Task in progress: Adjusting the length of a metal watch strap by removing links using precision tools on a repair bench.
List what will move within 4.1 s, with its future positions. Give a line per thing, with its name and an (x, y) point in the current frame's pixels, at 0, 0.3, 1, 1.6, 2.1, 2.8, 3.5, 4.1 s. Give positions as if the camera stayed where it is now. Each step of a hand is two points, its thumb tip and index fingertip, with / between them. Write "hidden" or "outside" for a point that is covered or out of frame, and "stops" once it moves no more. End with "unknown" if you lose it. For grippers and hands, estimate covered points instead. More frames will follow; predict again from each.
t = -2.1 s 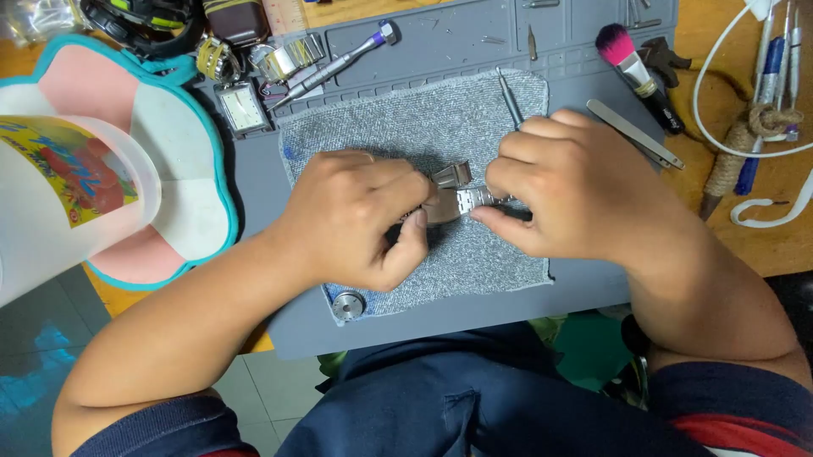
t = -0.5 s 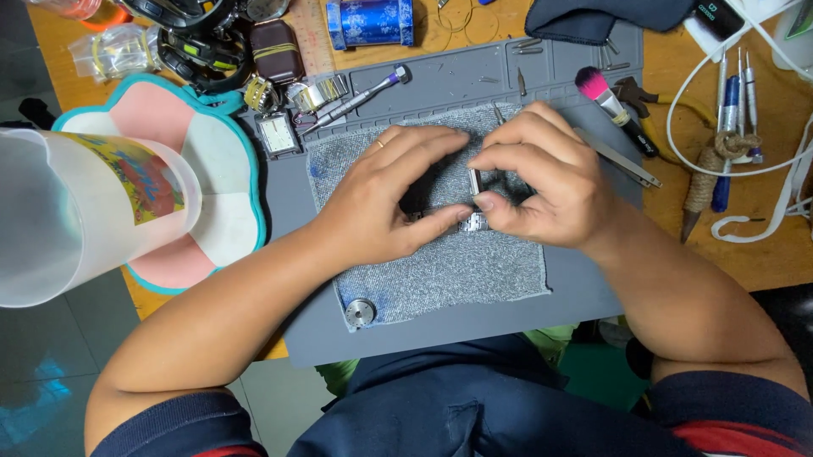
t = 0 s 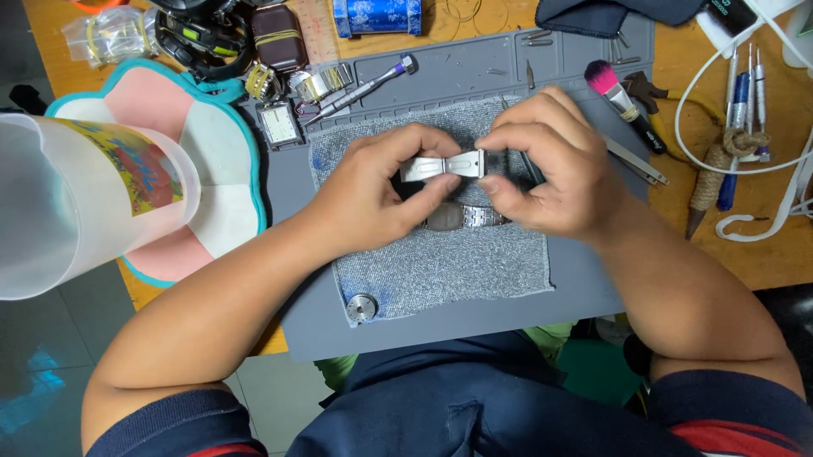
silver folding watch clasp: (445, 166) (446, 153) (422, 141) (406, 133) (430, 132) (472, 143) (529, 124) (501, 117)
dark slim spring bar tool: (531, 168) (531, 168) (531, 168) (531, 168) (538, 162) (570, 206) stops
left hand: (455, 181)/(455, 161) (441, 163)/(447, 147) (404, 140)/(406, 133) (400, 142)/(364, 128) (421, 134)/(410, 121) (434, 142)/(435, 139) (496, 128)/(489, 126) (455, 182)/(463, 144)
right hand: (484, 182)/(483, 144) (488, 156)/(489, 128) (480, 137)/(485, 148) (480, 136)/(483, 121) (516, 137)/(513, 106) (583, 131)/(589, 91) (530, 141)/(531, 109) (536, 124)/(538, 95)

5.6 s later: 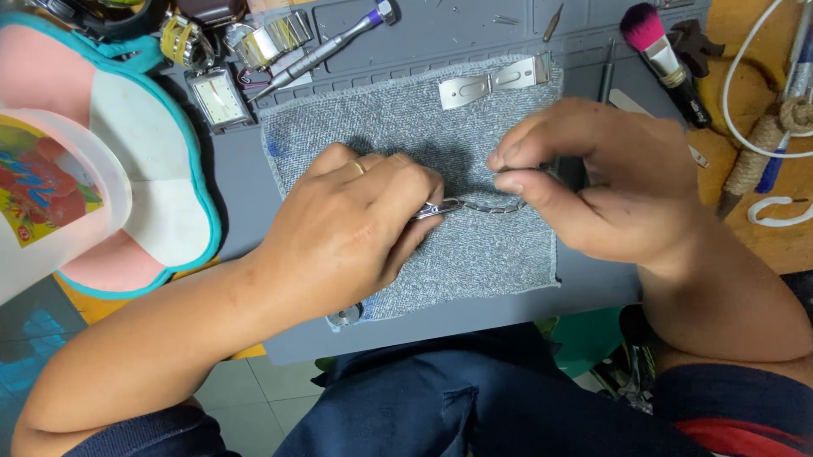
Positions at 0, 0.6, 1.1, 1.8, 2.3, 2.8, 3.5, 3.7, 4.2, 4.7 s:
silver metal-link wristwatch: (434, 208) (440, 213) (447, 217) (446, 186) (441, 181) (445, 188) stops
left hand: (442, 208)/(426, 201) (432, 204)/(420, 199) (450, 245)/(465, 190) (436, 197)/(437, 167) (448, 220)/(424, 163) (447, 186)/(443, 163) (448, 188)/(440, 165) (450, 191)/(442, 165) (449, 189)/(449, 169) (448, 188)/(445, 175)
right hand: (501, 184)/(517, 157) (521, 192)/(526, 184) (555, 119)/(600, 79) (506, 145)/(506, 138) (508, 145)/(506, 151) (468, 179)/(471, 180) (471, 180)/(467, 179) (466, 194)/(455, 193) (469, 197)/(463, 191) (470, 207)/(460, 198)

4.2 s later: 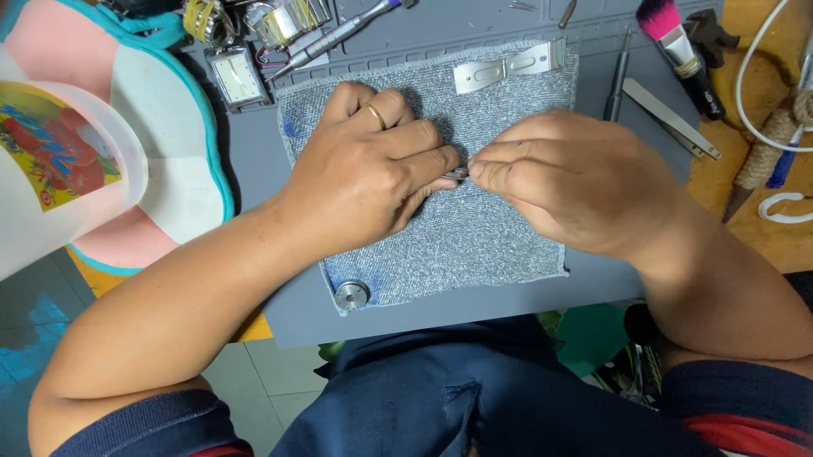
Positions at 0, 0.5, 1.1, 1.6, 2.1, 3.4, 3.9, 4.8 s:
silver metal-link wristwatch: (455, 174) (453, 177) (454, 177) (442, 168) (444, 198) (477, 166) stops
blue hexagonal patterned tool: hidden hidden hidden hidden hidden hidden outside (552, 163)
left hand: (462, 173)/(462, 153) (461, 171)/(458, 159) (464, 175)/(458, 163) (452, 193)/(449, 160) (439, 197)/(449, 203) (480, 174)/(459, 175) (473, 185)/(462, 183) (469, 177)/(458, 177)
right hand: (481, 182)/(476, 175) (482, 191)/(473, 182) (480, 178)/(489, 188) (472, 153)/(476, 142) (496, 162)/(475, 120) (505, 178)/(502, 155) unknown

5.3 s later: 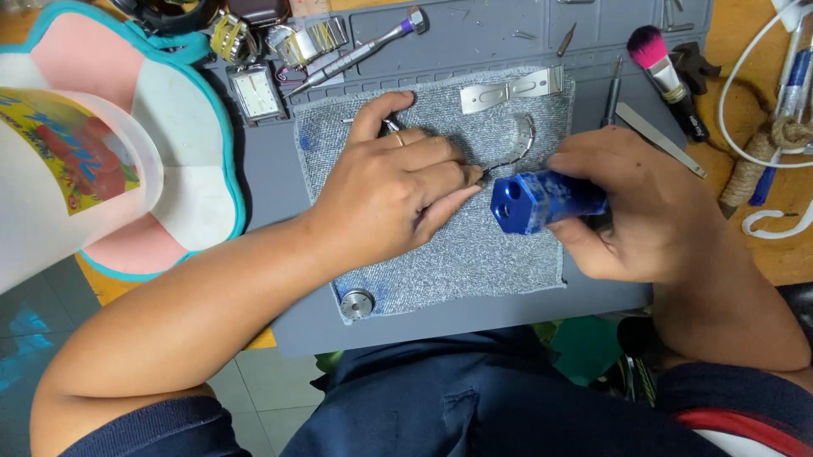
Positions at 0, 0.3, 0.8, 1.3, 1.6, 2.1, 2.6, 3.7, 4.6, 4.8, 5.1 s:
silver metal-link wristwatch: (483, 173) (483, 172) (484, 174) (484, 174) (523, 141) (524, 143) (483, 179) (530, 137) (481, 174) (482, 174) (479, 168)
blue hexagonal patterned tool: (549, 201) (560, 199) (572, 210) (558, 216) (539, 195) (536, 199) (552, 199) (534, 197) (571, 195) (559, 189) (581, 178)
right hand: (551, 219)/(558, 162) (561, 215)/(566, 157) (560, 223)/(570, 163) (544, 228)/(550, 171) (546, 229)/(553, 172) (540, 218)/(552, 171) (541, 219)/(565, 161) (535, 220)/(548, 168) (547, 219)/(567, 158) (544, 217)/(566, 158) (560, 215)/(583, 142)

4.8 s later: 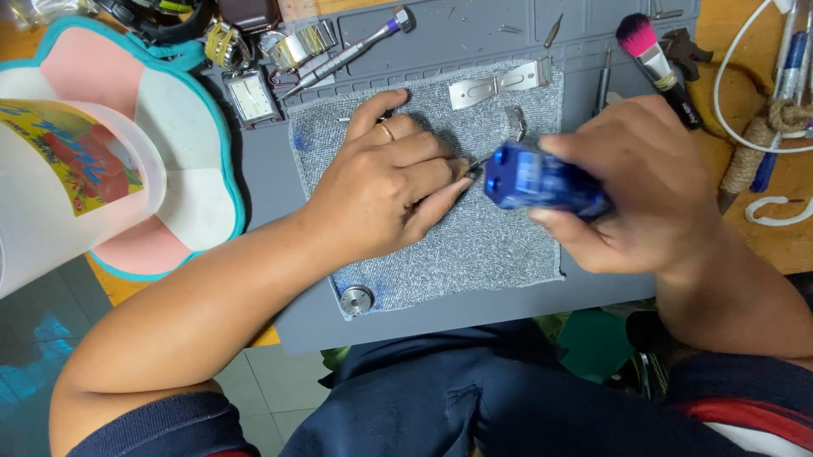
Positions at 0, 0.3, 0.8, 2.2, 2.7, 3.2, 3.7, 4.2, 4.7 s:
silver metal-link wristwatch: (471, 169) (468, 163) (425, 146) (464, 210) (480, 205) (492, 196) (481, 203) (419, 143) (411, 131)
blue hexagonal patterned tool: (546, 180) (567, 169) (556, 159) (511, 184) stops
steel tweezers: (615, 99) (615, 99) (615, 99) (615, 99) (615, 99) (615, 99) (615, 99) (615, 99) (642, 113)
small metal pin punch: hidden hidden hidden hidden hidden hidden hidden (571, 90) (525, 134)
left hand: (468, 180)/(463, 182) (469, 173)/(458, 172) (445, 136)/(433, 143) (489, 211)/(480, 202) (484, 212)/(455, 220) (484, 210)/(453, 219) (483, 200)/(451, 213) (438, 156)/(426, 153) (396, 122)/(407, 139)
right hand: (534, 209)/(552, 150) (549, 207)/(569, 134) (540, 191)/(566, 126) (496, 201)/(489, 195) (485, 209)/(483, 202) (489, 219)/(490, 204) (492, 225)/(493, 210) (582, 101)/(582, 99) (657, 129)/(671, 114)

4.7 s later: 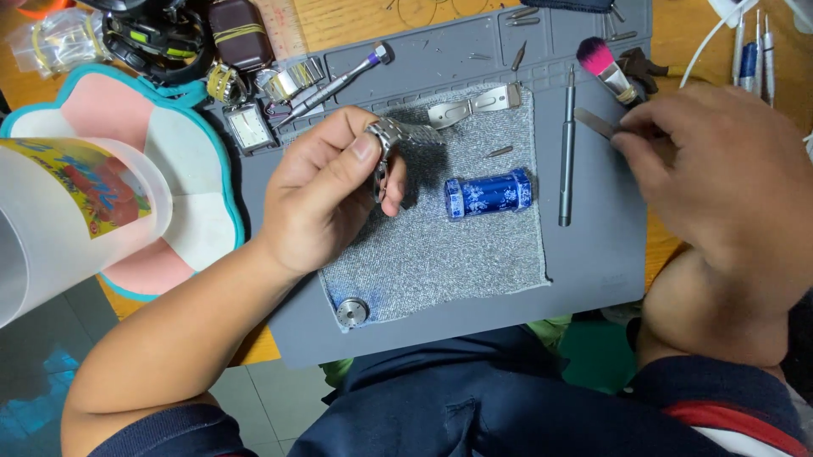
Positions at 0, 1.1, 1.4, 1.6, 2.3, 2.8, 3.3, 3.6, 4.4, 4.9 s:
silver metal-link wristwatch: (385, 152) (424, 180) (434, 175) (435, 177) (435, 182) (436, 182) (435, 180) (435, 180) (433, 180) (421, 176)
steel tweezers: (605, 127) (553, 142) (541, 170) (545, 173) (537, 155) (532, 151) (540, 152) (537, 153) (543, 157) (603, 69)
left hand: (370, 145)/(382, 159) (420, 184)/(438, 169) (433, 199)/(447, 174) (433, 201)/(444, 178) (440, 204)/(438, 194) (441, 202)/(436, 197) (438, 201)/(433, 201) (439, 202)/(436, 199) (432, 196)/(427, 207) (421, 188)/(423, 198)
right hand: (619, 141)/(631, 126) (515, 171)/(520, 134) (504, 190)/(516, 158) (504, 193)/(521, 160) (503, 174)/(520, 156) (501, 168)/(505, 161) (508, 168)/(520, 153) (505, 171)/(519, 156) (517, 167)/(531, 158) (560, 76)/(575, 69)

